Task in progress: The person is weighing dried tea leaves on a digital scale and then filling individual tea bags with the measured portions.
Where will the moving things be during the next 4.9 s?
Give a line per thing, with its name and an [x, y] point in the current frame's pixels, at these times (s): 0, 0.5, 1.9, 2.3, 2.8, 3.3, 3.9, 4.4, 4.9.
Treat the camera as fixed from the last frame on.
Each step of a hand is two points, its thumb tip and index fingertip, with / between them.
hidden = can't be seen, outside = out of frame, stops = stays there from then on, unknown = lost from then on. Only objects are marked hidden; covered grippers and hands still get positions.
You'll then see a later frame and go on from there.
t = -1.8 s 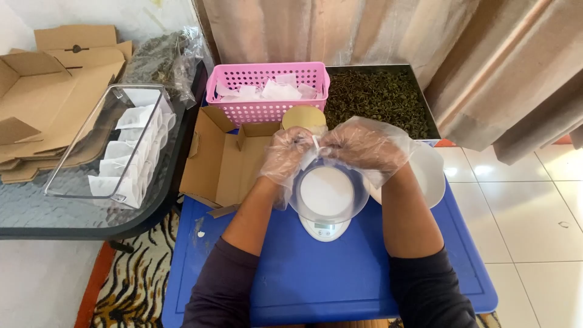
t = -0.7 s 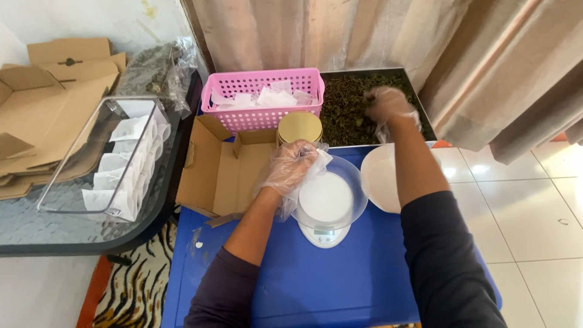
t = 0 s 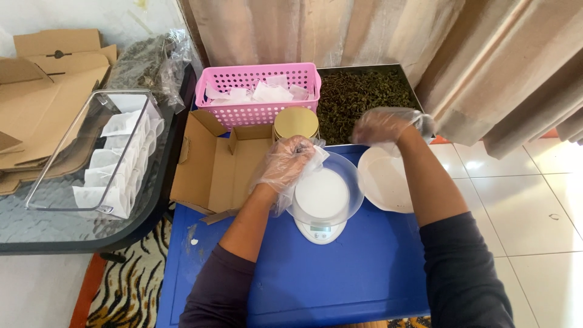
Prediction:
right hand: [349, 136]/[348, 135] [358, 116]/[350, 104] [345, 121]/[337, 100] [331, 139]/[317, 124] [333, 144]/[325, 135] [321, 142]/[320, 136] [324, 149]/[315, 150] [320, 156]/[315, 154] [376, 114]/[372, 114]

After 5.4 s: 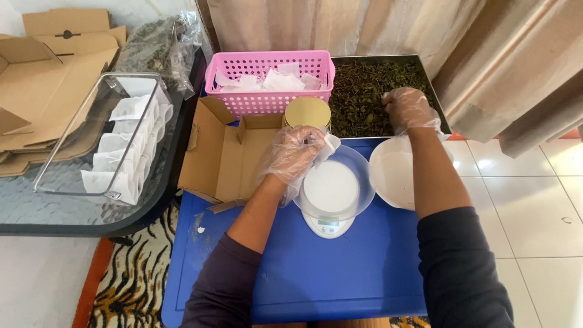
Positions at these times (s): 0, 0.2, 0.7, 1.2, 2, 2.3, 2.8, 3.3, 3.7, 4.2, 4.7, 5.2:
right hand: [387, 110]/[382, 107] [391, 103]/[387, 98] [366, 119]/[356, 107] [386, 107]/[382, 98] [394, 103]/[395, 102] [370, 115]/[356, 105] [378, 96]/[370, 93] [349, 138]/[346, 131] [344, 138]/[331, 140] [360, 155]/[357, 157] [361, 134]/[356, 145] [348, 132]/[339, 144]

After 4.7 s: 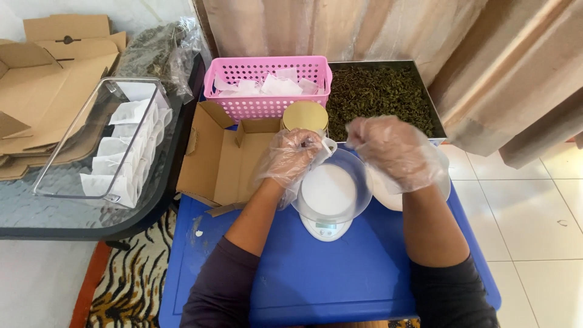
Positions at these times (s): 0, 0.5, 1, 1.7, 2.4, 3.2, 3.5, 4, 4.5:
white tea bag: [324, 150] [323, 153] [318, 144] [320, 144] [318, 142] [311, 138] stops
left hand: [317, 149]/[319, 143] [317, 153]/[320, 145] [313, 143]/[315, 135] [311, 139]/[313, 138] [313, 142]/[312, 134] [315, 128]/[312, 123] [313, 132]/[311, 127] stops
right hand: [357, 137]/[352, 147] [344, 135]/[335, 146] [339, 239]/[340, 245] [352, 227]/[373, 236] [377, 185]/[367, 173] [338, 161]/[333, 155] [335, 162]/[331, 158] [338, 165]/[333, 160] [346, 168]/[338, 163]

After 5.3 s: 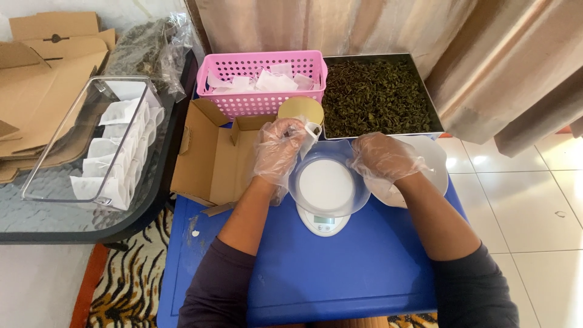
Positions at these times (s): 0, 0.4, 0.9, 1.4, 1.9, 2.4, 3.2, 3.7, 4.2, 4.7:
white tea bag: [310, 136] [308, 135] [313, 137] [317, 142] [323, 147] [318, 146] [316, 147] [323, 150] [325, 154] [325, 157]
left hand: [308, 132]/[306, 126] [309, 131]/[306, 126] [312, 135]/[310, 128] [312, 138]/[313, 133] [317, 146]/[319, 139] [315, 142]/[318, 135] [316, 146]/[319, 138] [319, 144]/[320, 136] [314, 146]/[318, 142] [315, 152]/[320, 148]
right hand: [355, 160]/[356, 158] [368, 130]/[372, 127] [374, 121]/[373, 122] [369, 103]/[367, 100] [336, 135]/[332, 135] [326, 141]/[320, 139] [338, 141]/[337, 143] [341, 136]/[326, 144] [344, 144]/[327, 142] [372, 121]/[356, 117]

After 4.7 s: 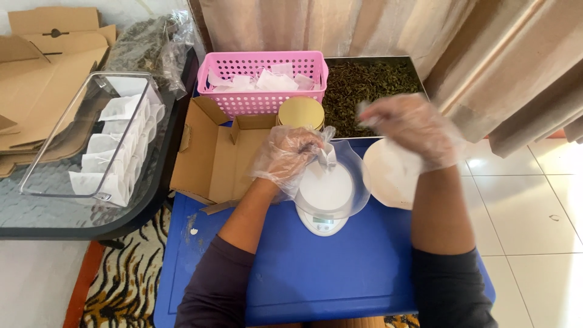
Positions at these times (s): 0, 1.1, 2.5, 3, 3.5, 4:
right hand: [374, 121]/[358, 117] [377, 111]/[368, 106] [340, 141]/[335, 146] [322, 138]/[322, 141] [331, 144]/[335, 156] [327, 149]/[330, 152]

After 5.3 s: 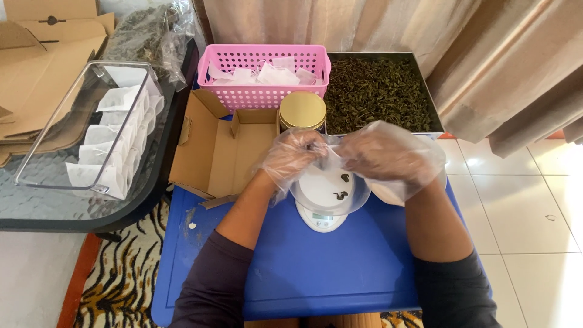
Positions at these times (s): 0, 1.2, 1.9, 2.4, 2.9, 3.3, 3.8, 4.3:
left hand: [331, 153]/[330, 154] [325, 149]/[324, 147] [316, 150]/[319, 143] [325, 155]/[328, 149] [314, 149]/[316, 147] [314, 150]/[314, 145] [321, 150]/[324, 145] [316, 146]/[319, 141]
right hand: [340, 153]/[340, 152] [351, 139]/[353, 141] [332, 151]/[345, 154] [337, 171]/[349, 172] [323, 186]/[335, 185] [346, 182]/[356, 182] [340, 139]/[335, 140] [339, 143]/[334, 144]

